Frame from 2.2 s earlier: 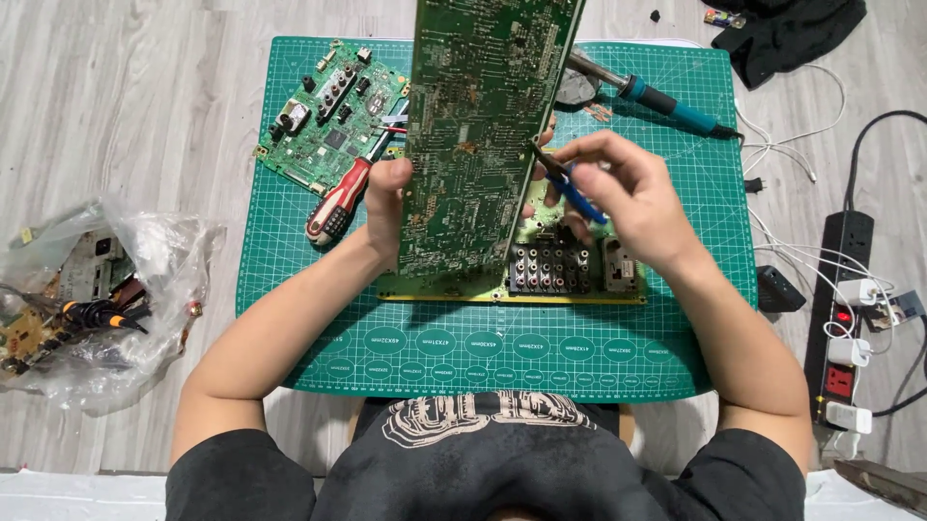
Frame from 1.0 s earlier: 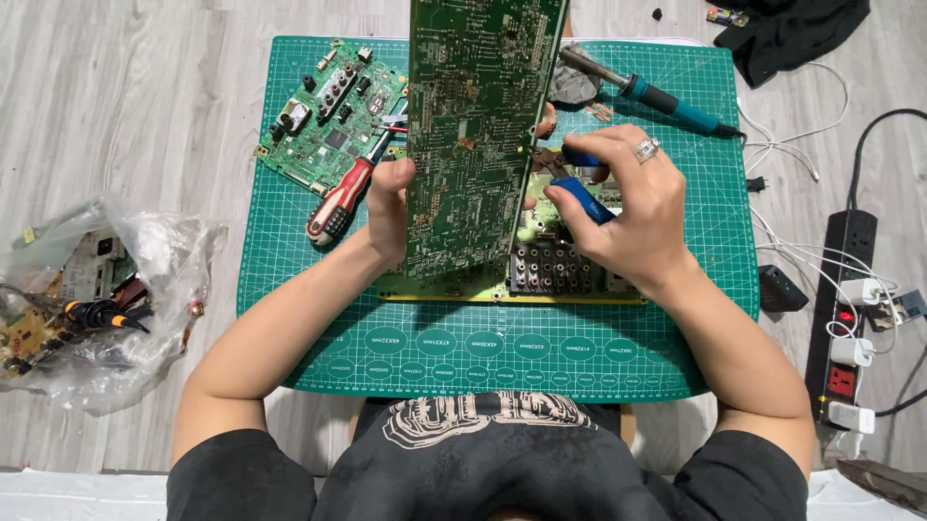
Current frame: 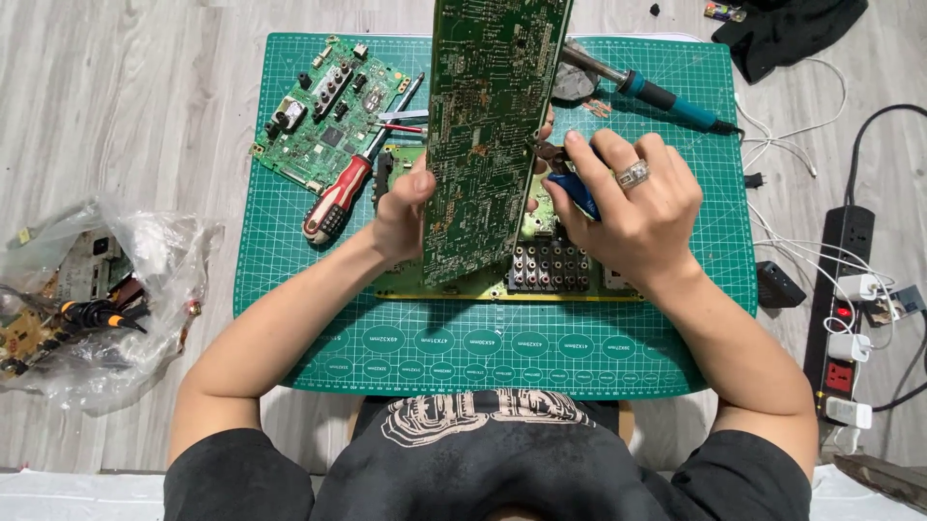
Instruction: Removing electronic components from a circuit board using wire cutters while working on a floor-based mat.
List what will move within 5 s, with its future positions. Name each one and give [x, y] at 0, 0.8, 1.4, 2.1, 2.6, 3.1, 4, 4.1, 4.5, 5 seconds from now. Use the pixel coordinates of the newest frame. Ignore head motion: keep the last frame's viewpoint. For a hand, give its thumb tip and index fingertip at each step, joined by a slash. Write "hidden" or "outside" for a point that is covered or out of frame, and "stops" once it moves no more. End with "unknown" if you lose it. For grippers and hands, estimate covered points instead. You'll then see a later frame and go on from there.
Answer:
left hand: [440, 189]/[513, 111] [447, 199]/[501, 96] [444, 192]/[498, 91] [424, 171]/[516, 148] [437, 202]/[511, 114] [440, 199]/[514, 115] [420, 142]/[510, 137] [421, 147]/[505, 136] [427, 178]/[510, 126] [435, 194]/[506, 109]
right hand: [555, 163]/[569, 131] [553, 168]/[566, 126] [553, 177]/[567, 138] [547, 176]/[561, 131] [549, 182]/[564, 144] [545, 181]/[562, 132] [557, 173]/[551, 145] [550, 175]/[551, 141] [541, 176]/[557, 133] [542, 176]/[558, 134]

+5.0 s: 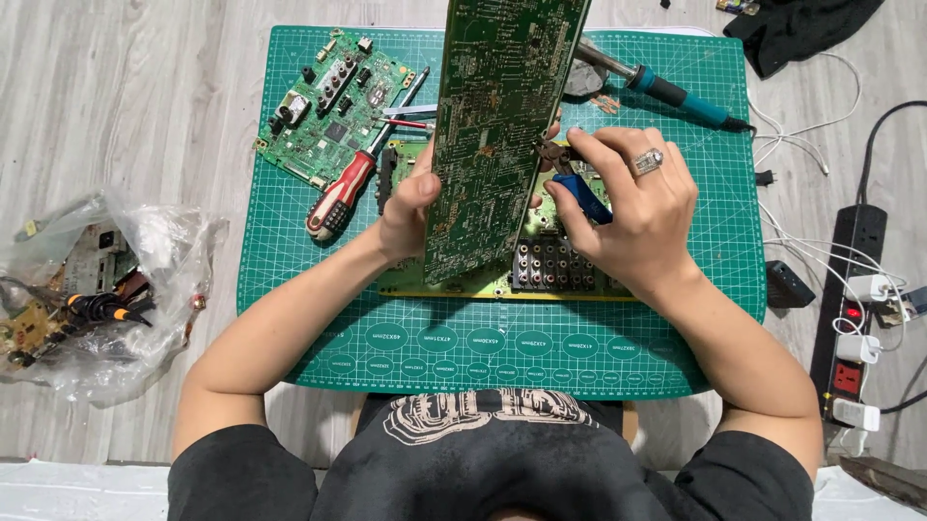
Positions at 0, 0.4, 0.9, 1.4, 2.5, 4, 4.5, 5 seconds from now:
long green circuit board: [498, 122] [496, 119] [480, 119] [477, 117] [479, 114] [508, 117] [483, 106] [490, 107]
blue-handled wire cutters: [575, 171] [575, 172] [581, 167] [592, 157] [587, 158] [600, 147] [592, 158] [588, 164]
left hand: [440, 190]/[513, 103] [442, 196]/[516, 103] [416, 136]/[517, 131] [412, 163]/[507, 110] [415, 153]/[507, 109] [462, 155]/[508, 96] [417, 125]/[504, 94] [418, 131]/[505, 99]
right hand: [549, 172]/[566, 129] [550, 177]/[567, 139] [557, 171]/[572, 127] [572, 150]/[590, 112] [565, 159]/[584, 111] [580, 145]/[604, 105] [569, 155]/[593, 118] [566, 162]/[592, 126]

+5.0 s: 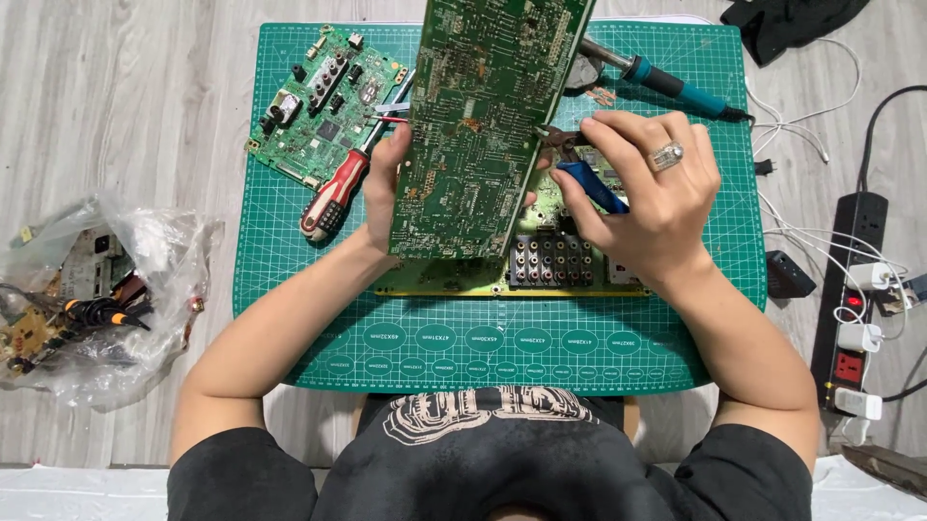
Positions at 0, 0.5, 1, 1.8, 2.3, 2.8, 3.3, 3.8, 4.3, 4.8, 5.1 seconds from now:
left hand: [409, 130]/[497, 95] [422, 151]/[504, 121] [413, 139]/[500, 102] [419, 144]/[505, 119] [415, 142]/[500, 116] [419, 147]/[497, 118] [415, 146]/[494, 121] [412, 130]/[502, 115] [422, 172]/[502, 131] [408, 156]/[498, 120] [417, 162]/[496, 120]
right hand: [560, 158]/[584, 121] [555, 155]/[578, 127] [556, 168]/[578, 125] [550, 156]/[571, 129] [550, 171]/[571, 127] [548, 154]/[567, 126] [554, 177]/[563, 138] [554, 171]/[562, 133] [549, 167]/[570, 129] [548, 177]/[565, 135] [546, 170]/[566, 127]

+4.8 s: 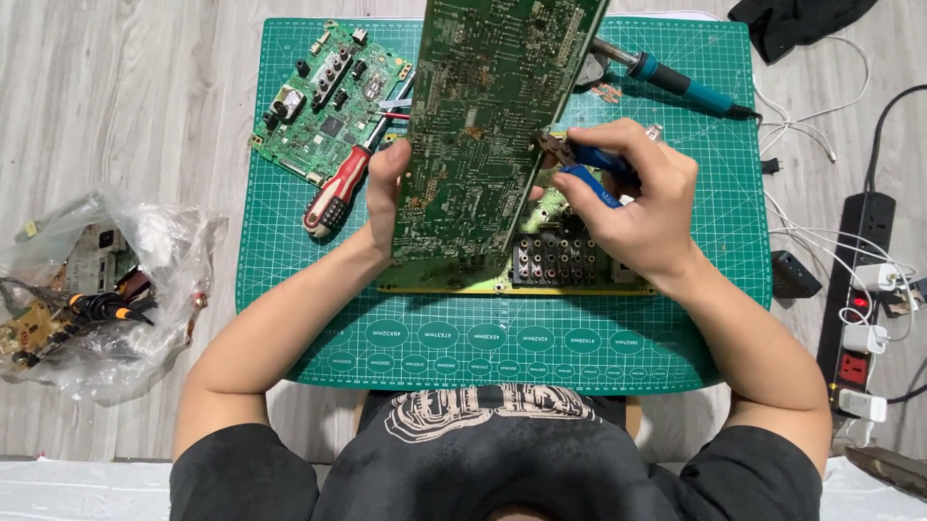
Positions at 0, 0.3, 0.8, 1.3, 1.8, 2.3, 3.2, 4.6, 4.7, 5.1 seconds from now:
left hand: [416, 153]/[507, 118] [425, 160]/[505, 118] [431, 166]/[475, 142] [431, 167]/[509, 128] [432, 126]/[515, 133] [422, 149]/[505, 120] [429, 162]/[445, 177] [418, 137]/[506, 132] [413, 135]/[504, 130] [415, 139]/[494, 132]
right hand: [557, 176]/[575, 134] [554, 169]/[576, 126] [556, 170]/[577, 131] [564, 180]/[568, 140] [568, 177]/[559, 144] [557, 167]/[576, 124] [556, 169]/[578, 130] [557, 165]/[571, 125] stops

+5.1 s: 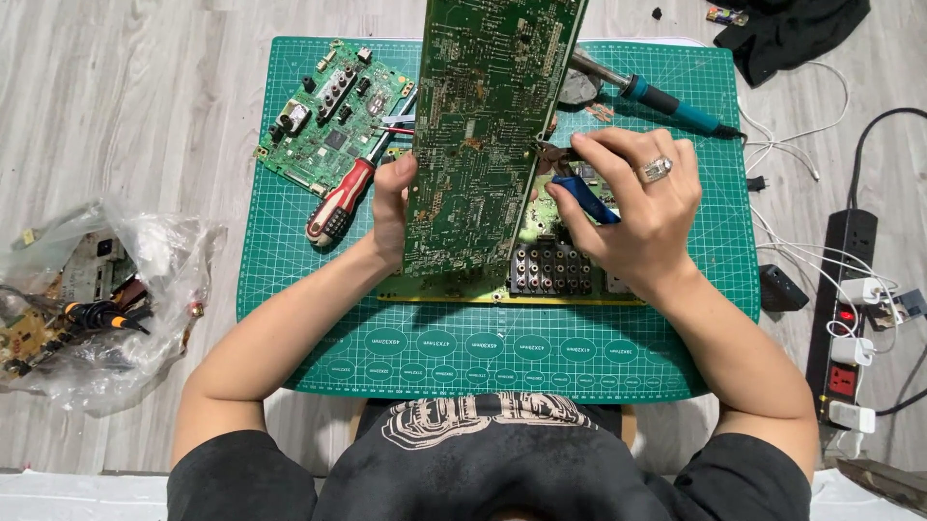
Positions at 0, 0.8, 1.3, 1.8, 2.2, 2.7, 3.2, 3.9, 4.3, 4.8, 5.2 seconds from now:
long green circuit board: [482, 120] [494, 127] [498, 122] [519, 99] [501, 76] [494, 67] [482, 51] [472, 45] [478, 49] [496, 57] [495, 57]
blue-handled wire cutters: [575, 171] [581, 172] [588, 157] [597, 152] [603, 157] [614, 148] [643, 128] [646, 136] [645, 138] [644, 155] [635, 163]
left hand: [421, 151]/[495, 146] [436, 174]/[432, 178] [455, 164]/[431, 182] [468, 138]/[480, 122] [463, 130]/[468, 115] [448, 121]/[443, 84] [439, 119]/[430, 78] [436, 112]/[431, 87] [440, 116]/[432, 83] [457, 119]/[453, 101] [452, 120]/[440, 77]
right hand: [549, 174]/[567, 136] [554, 173]/[571, 142] [581, 161]/[578, 138] [570, 152]/[594, 116] [570, 156]/[595, 118] [587, 157]/[616, 110] [616, 135]/[645, 91] [628, 133]/[643, 99] [626, 135]/[638, 104] [627, 152]/[632, 122] [614, 156]/[621, 130]

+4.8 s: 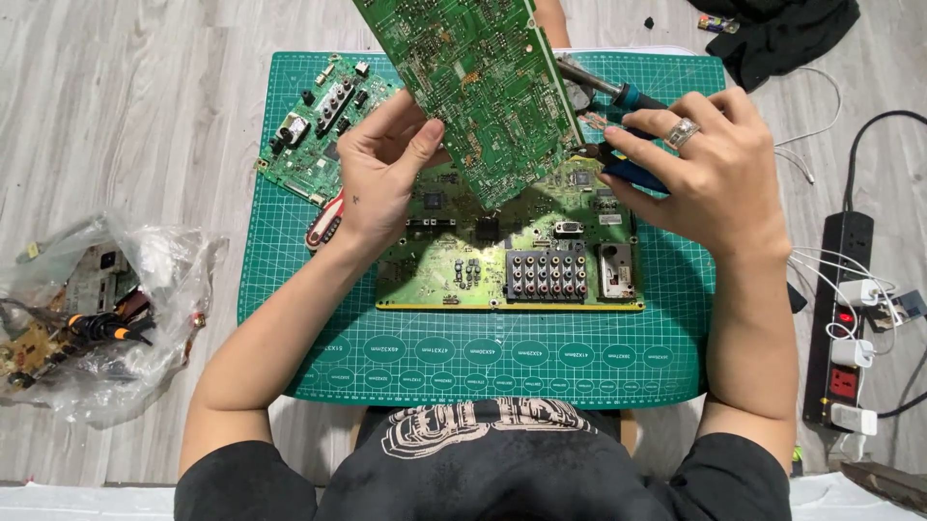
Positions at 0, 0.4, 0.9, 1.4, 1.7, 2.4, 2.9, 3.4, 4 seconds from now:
long green circuit board: [475, 65] [475, 64] [474, 67] [469, 66] [467, 66] [456, 59] stops
blue-handled wire cutters: [626, 158] [617, 165] [615, 161] [622, 153] [623, 149] [611, 153] [603, 146] [598, 151] [573, 172]
left hand: [438, 126]/[434, 108] [434, 127]/[422, 85] [429, 126]/[416, 83] [427, 121]/[412, 80] [426, 119]/[413, 79] [419, 119]/[404, 77] [417, 120]/[400, 77] stops
right hand: [609, 155]/[612, 126] [596, 159]/[602, 134] [597, 154]/[599, 130] [598, 152]/[607, 126] [596, 150]/[606, 119] [588, 153]/[597, 116] [583, 147]/[597, 111] [573, 155]/[586, 118] [549, 173]/[559, 137]

